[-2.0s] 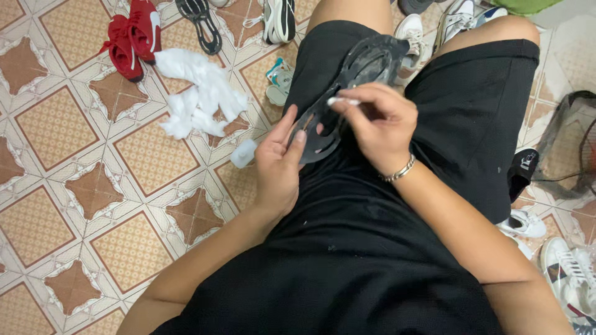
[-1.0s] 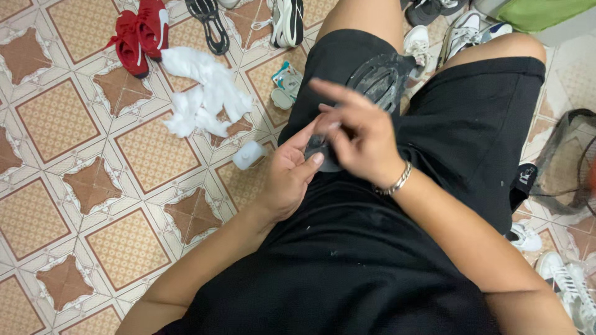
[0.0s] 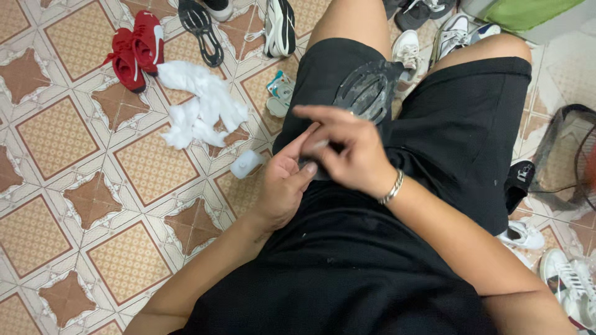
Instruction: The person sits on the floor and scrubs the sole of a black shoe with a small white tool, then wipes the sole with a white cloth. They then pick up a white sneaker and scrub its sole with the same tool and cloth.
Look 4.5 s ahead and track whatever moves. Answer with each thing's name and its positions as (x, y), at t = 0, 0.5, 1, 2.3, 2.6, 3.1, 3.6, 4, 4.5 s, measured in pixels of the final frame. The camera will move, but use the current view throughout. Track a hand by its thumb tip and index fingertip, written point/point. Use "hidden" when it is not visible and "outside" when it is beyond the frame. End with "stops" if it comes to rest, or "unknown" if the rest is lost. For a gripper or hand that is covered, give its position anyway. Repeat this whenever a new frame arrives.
black rubber outsole: (352, 104) (356, 99) (341, 113) (339, 108) (340, 107) (401, 162) (340, 135) stops
small used cotton wad: (319, 146) (327, 136) (418, 93) (381, 93) (378, 92) (516, 67) (477, 86) hidden hidden
large mass of white cotton: (202, 103) (202, 103) (202, 103) (202, 103) (202, 103) (202, 103) (202, 103) (202, 103) (222, 78)
left hand: (318, 167)/(319, 126) (319, 169)/(320, 128) (285, 130)/(295, 115) (337, 142)/(333, 90) (340, 143)/(335, 91) (383, 185)/(412, 145) (281, 91)/(285, 84) (234, 109)/(215, 108) (239, 93)/(243, 97)
right hand: (317, 146)/(312, 147) (317, 134)/(316, 136) (413, 83)/(415, 84) (374, 87)/(374, 85) (371, 88)/(371, 88) (508, 56)/(516, 63) (472, 89)/(475, 72) (469, 116)/(480, 97) (483, 113)/(487, 103)

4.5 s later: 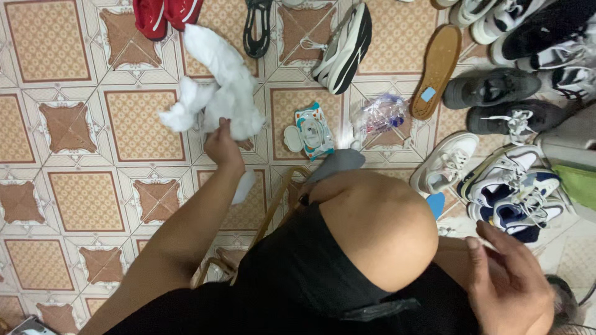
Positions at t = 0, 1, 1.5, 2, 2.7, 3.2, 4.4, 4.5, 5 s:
large mass of white cotton: (219, 86) (193, 96) (182, 110) stops
torn tuft of white cotton: hidden (324, 154) (394, 118) (386, 123) (348, 166) (346, 164) (320, 170) (317, 171) (375, 145)
white plastic bottle: (244, 187) (244, 187) (244, 187) (226, 170) (286, 126) (232, 112) (235, 121) (251, 137) (222, 159)
left hand: (225, 118)/(231, 121) (224, 85)/(220, 82) (239, 193)/(230, 173) (242, 177)/(225, 159) (314, 154)/(298, 135) (315, 188)/(328, 176) (280, 170)/(298, 159) (263, 165)/(281, 152) (230, 166)/(213, 148)
right hand: (473, 245)/(482, 234) (338, 166)/(344, 180) (408, 122)/(418, 116) (389, 129)/(394, 110) (338, 176)/(359, 154) (332, 174)/(350, 146) (312, 182)/(315, 156) (310, 184)/(314, 158) (372, 157)/(377, 145)

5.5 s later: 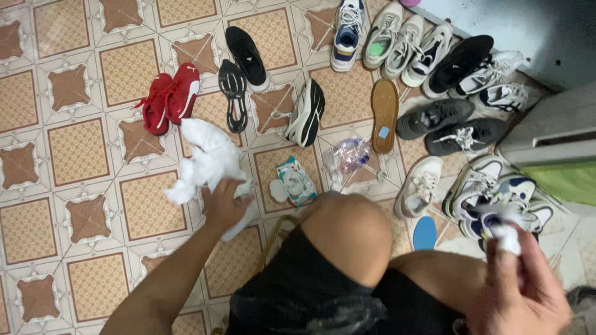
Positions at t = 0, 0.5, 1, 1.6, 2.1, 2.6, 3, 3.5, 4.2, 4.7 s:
torn tuft of white cotton: (506, 236) (511, 237) (498, 244) outside outside outside outside outside outside outside
black sneaker with worn white sole: (246, 58) (250, 50) (284, 92) outside outside outside outside outside outside outside
left hand: (253, 198)/(244, 181) (278, 91)/(256, 70) (274, 122)/(272, 116) (313, 278)/(347, 309) outside outside outside outside outside outside
right hand: (500, 252)/(512, 235) (499, 238)/(508, 229) (485, 244)/(495, 237) outside outside outside outside outside outside outside

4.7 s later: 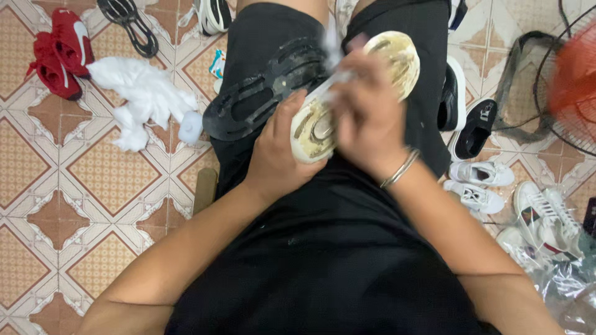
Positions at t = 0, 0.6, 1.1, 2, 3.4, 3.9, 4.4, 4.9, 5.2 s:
torn tuft of white cotton: (332, 70) (344, 66) (362, 62) (339, 86) (323, 84) (331, 76) (345, 72) (322, 112) (375, 74)
right hand: (342, 86)/(342, 83) (345, 74)/(350, 75) (368, 79)/(369, 76) (349, 85)/(356, 86) (346, 79)/(348, 79) (337, 80)/(341, 77) (351, 78)/(349, 78) (344, 102)/(343, 100) (387, 72)/(394, 71)

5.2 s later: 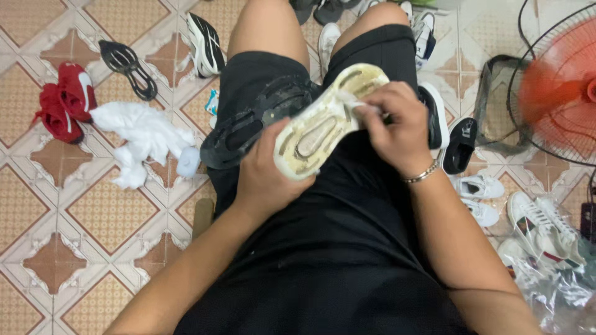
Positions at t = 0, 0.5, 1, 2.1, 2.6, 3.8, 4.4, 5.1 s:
torn tuft of white cotton: (352, 104) (319, 134) (336, 116) (338, 120) (327, 134) (329, 124) (282, 139) (287, 142)
left hand: (314, 168)/(288, 118) (314, 163)/(288, 109) (313, 162)/(288, 110) (314, 158)/(288, 110) (314, 158)/(288, 109) (314, 157)/(286, 109) (312, 158)/(286, 109) (307, 156)/(289, 109)
right hand: (362, 102)/(367, 101) (331, 132)/(331, 131) (339, 122)/(342, 121) (338, 127)/(342, 129) (331, 135)/(333, 136) (330, 132)/(331, 130) (290, 143)/(290, 138) (295, 147)/(293, 141)

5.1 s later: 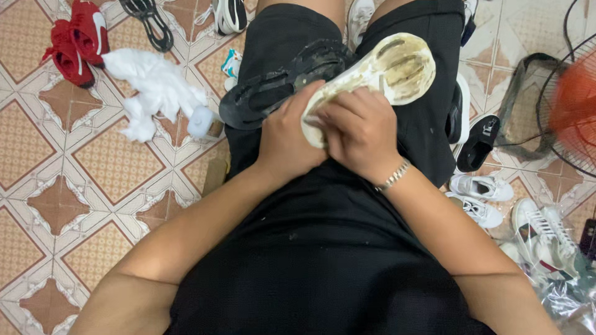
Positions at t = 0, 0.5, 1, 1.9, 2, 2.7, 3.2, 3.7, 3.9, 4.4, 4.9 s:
torn tuft of white cotton: (314, 118) (401, 89) (404, 83) (358, 93) (339, 100) (349, 90) (318, 116) (353, 86) (351, 91) (338, 111) (369, 92)
black sneaker with worn white sole: (366, 88) (362, 96) (369, 99) (365, 96) (366, 94) (366, 97) stops
left hand: (331, 135)/(319, 83) (338, 147)/(309, 81) (347, 160)/(336, 103) (341, 147)/(325, 82) (340, 144)/(324, 83) (334, 148)/(323, 92) stops
right hand: (321, 124)/(320, 117) (401, 93)/(398, 88) (412, 83)/(400, 86) (347, 96)/(357, 94) (344, 98)/(351, 97) (346, 93)/(353, 93) (334, 105)/(338, 109) (351, 88)/(355, 88) (351, 93)/(357, 99) (351, 102)/(358, 100) (367, 91)/(373, 90)

